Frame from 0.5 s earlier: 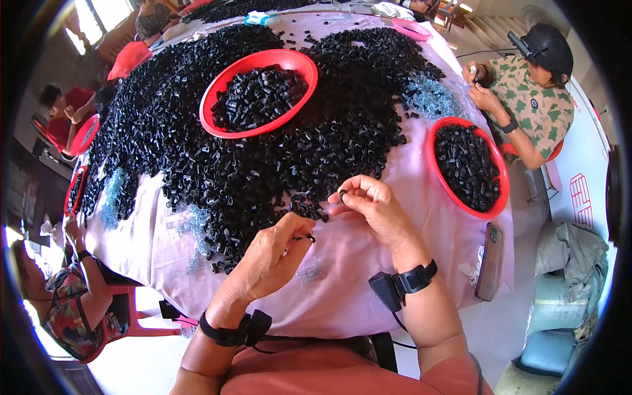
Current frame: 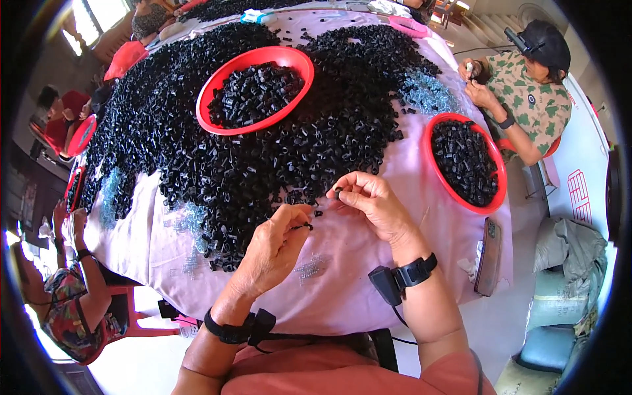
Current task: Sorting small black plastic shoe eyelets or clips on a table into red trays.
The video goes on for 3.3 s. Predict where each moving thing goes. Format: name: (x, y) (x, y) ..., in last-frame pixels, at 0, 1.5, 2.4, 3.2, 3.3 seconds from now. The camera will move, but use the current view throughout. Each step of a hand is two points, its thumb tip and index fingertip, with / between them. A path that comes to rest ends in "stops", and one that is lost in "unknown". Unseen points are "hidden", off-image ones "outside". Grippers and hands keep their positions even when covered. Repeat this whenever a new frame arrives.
small black plastic clip: (338, 192) (326, 209) (321, 214) (324, 208) (323, 206)
small black plastic clip: (309, 226) hidden (319, 240) stops
left hand: (305, 230)/(306, 216) (315, 249)/(313, 246) (309, 211)/(314, 199) (311, 214)/(315, 211) (311, 215)/(315, 211)
right hand: (338, 192)/(334, 189) (329, 209)/(321, 207) (325, 211)/(319, 211) (327, 205)/(323, 206) (327, 204)/(323, 205)

